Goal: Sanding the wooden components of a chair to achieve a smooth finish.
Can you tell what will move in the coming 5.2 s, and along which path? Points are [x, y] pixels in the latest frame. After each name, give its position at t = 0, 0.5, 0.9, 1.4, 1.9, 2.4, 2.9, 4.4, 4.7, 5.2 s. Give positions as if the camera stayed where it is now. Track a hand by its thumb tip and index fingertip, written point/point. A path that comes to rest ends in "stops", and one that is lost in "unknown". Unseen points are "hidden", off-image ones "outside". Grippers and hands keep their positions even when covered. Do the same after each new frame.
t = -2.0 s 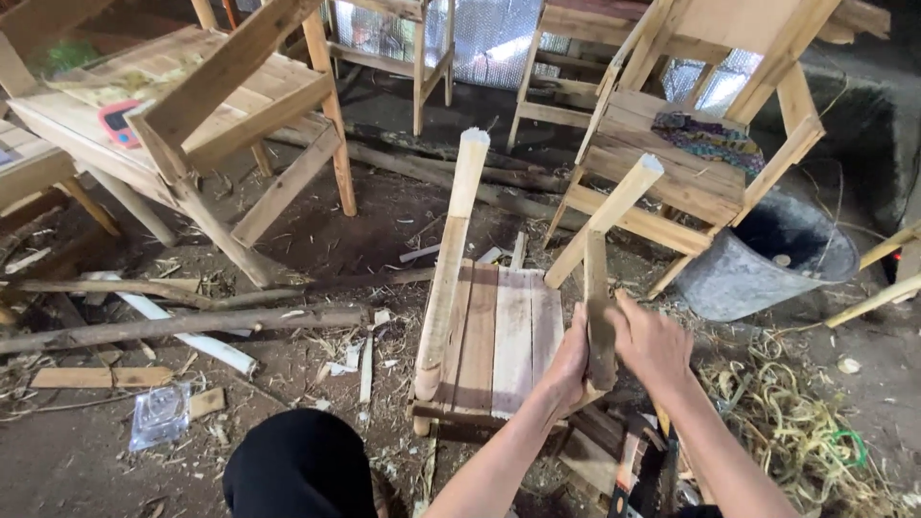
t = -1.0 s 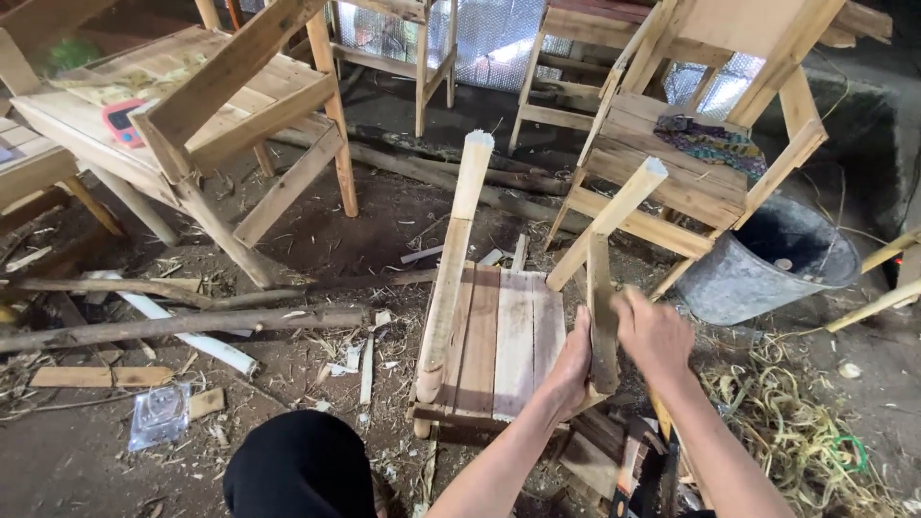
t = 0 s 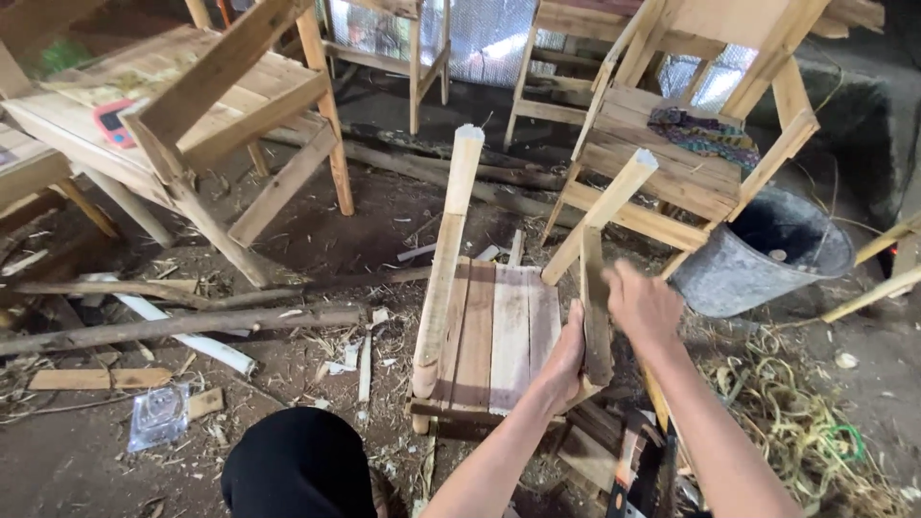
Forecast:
small wooden armchair without backrest: [504, 324] [502, 328] [510, 325] [525, 329] [525, 329] [503, 324] [499, 318] [495, 316] stops
folded brown sandpaper: [607, 281] [633, 319] [681, 310] [685, 305] [667, 320] [603, 313] [616, 288] [605, 248] [608, 237] [603, 237]
left hand: [575, 296]/[609, 335] [571, 290]/[594, 315] [598, 300]/[591, 275] [649, 398]/[653, 379] [600, 340]/[590, 325] [606, 355]/[606, 358] [606, 352]/[601, 364] stops
right hand: [607, 278]/[620, 289] [632, 314]/[633, 321] [679, 310]/[669, 321] [676, 314]/[673, 296] [655, 318]/[660, 308] [589, 311]/[603, 297] [591, 292]/[605, 281] [588, 262]/[594, 271] [591, 240]/[598, 256] [586, 242]/[595, 261]

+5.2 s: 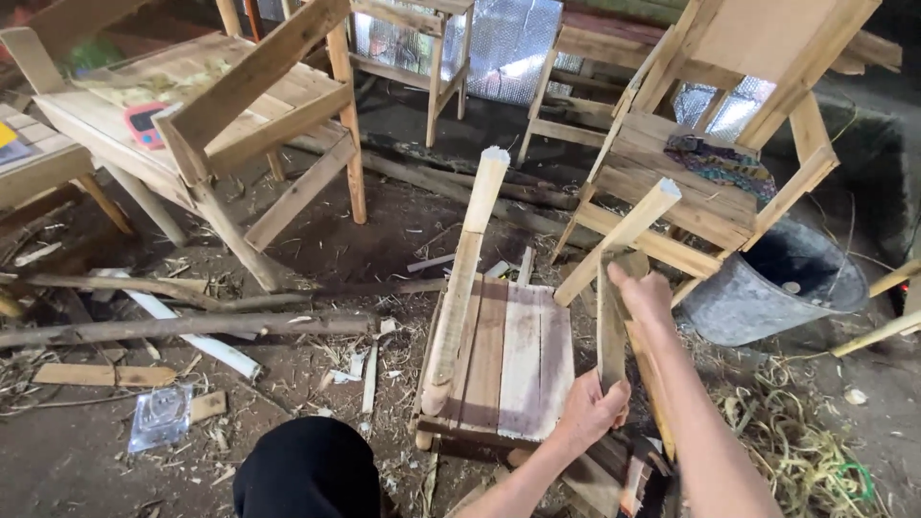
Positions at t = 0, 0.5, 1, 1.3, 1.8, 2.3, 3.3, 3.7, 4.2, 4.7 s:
small wooden armchair without backrest: [514, 347] [511, 346] [510, 358] [508, 357] [511, 365] [503, 349] [518, 351] stops
right hand: [613, 275]/[621, 294] [618, 274]/[622, 284] [624, 268]/[631, 289] [619, 272]/[623, 285] [627, 275]/[633, 279] [620, 295]/[623, 295] [617, 296]/[626, 300] [610, 294]/[623, 302] [618, 264]/[629, 282] [610, 275]/[621, 293]

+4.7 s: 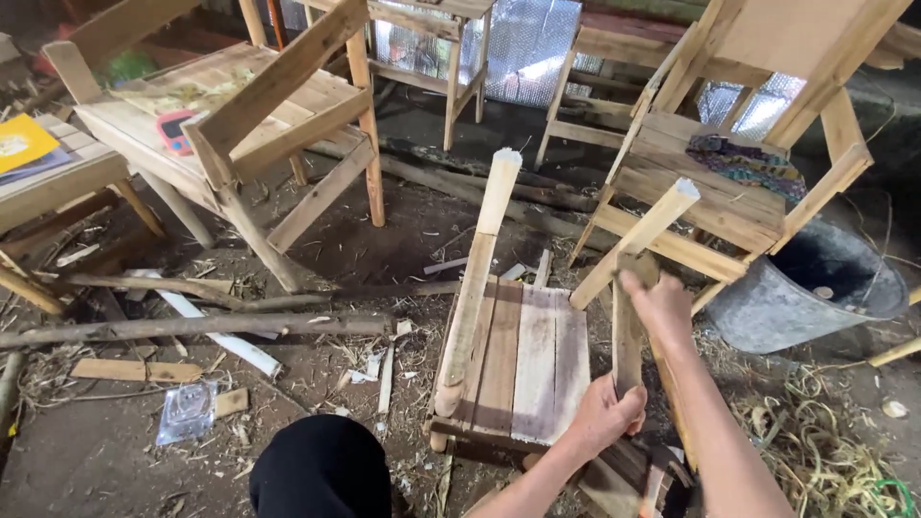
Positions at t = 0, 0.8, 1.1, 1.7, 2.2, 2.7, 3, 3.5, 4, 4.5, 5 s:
folded brown sandpaper: [639, 270] [643, 270] [648, 269] [644, 275] [640, 285] [639, 299] [650, 268] [643, 274] [645, 269] [640, 284] [662, 264]
left hand: [642, 394]/[635, 398] [646, 394]/[638, 411] [647, 400]/[640, 417] [648, 398]/[638, 425] [646, 401]/[636, 426] [645, 398]/[634, 428] [652, 401]/[643, 424] [657, 401]/[642, 430] [648, 397]/[639, 421] [646, 396]/[635, 421] [636, 395]/[629, 420]
right hand: [626, 275]/[638, 295] [630, 272]/[642, 289] [636, 269]/[645, 287] [634, 278]/[647, 290] [631, 283]/[640, 301] [628, 296]/[644, 305] [639, 270]/[654, 283] [636, 277]/[650, 284] [636, 272]/[649, 282] [632, 286]/[645, 311] [659, 268]/[682, 270]

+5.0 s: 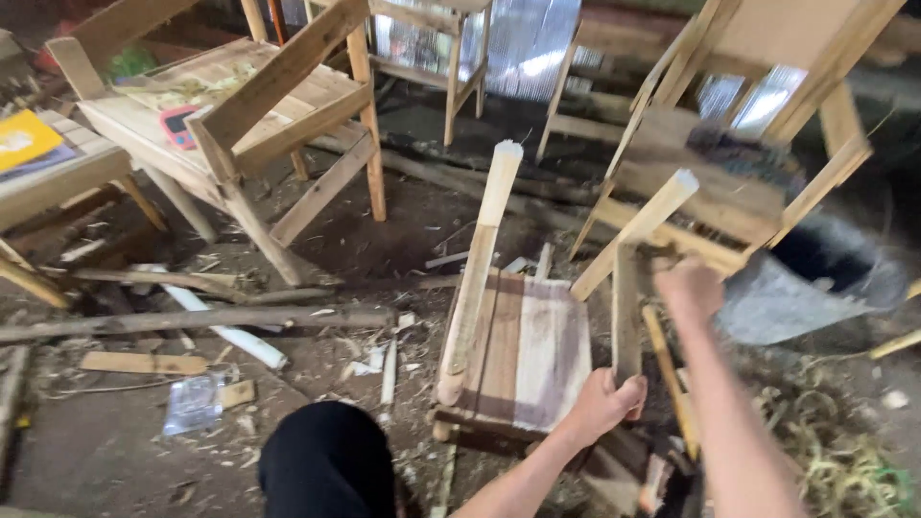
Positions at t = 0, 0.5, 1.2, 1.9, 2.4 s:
small wooden armchair without backrest: [528, 338] [518, 351] [536, 360] stops
folded brown sandpaper: [661, 263] [657, 262] [748, 377] [697, 359] [522, 357]
left hand: [637, 394]/[630, 420] [631, 396]/[624, 422] [568, 314]/[581, 322] [588, 330]/[592, 341] [505, 341]/[517, 346]
right hand: [658, 267]/[681, 269] [647, 265]/[678, 266] [734, 370]/[737, 367] [695, 356]/[700, 337] [536, 340]/[533, 313]

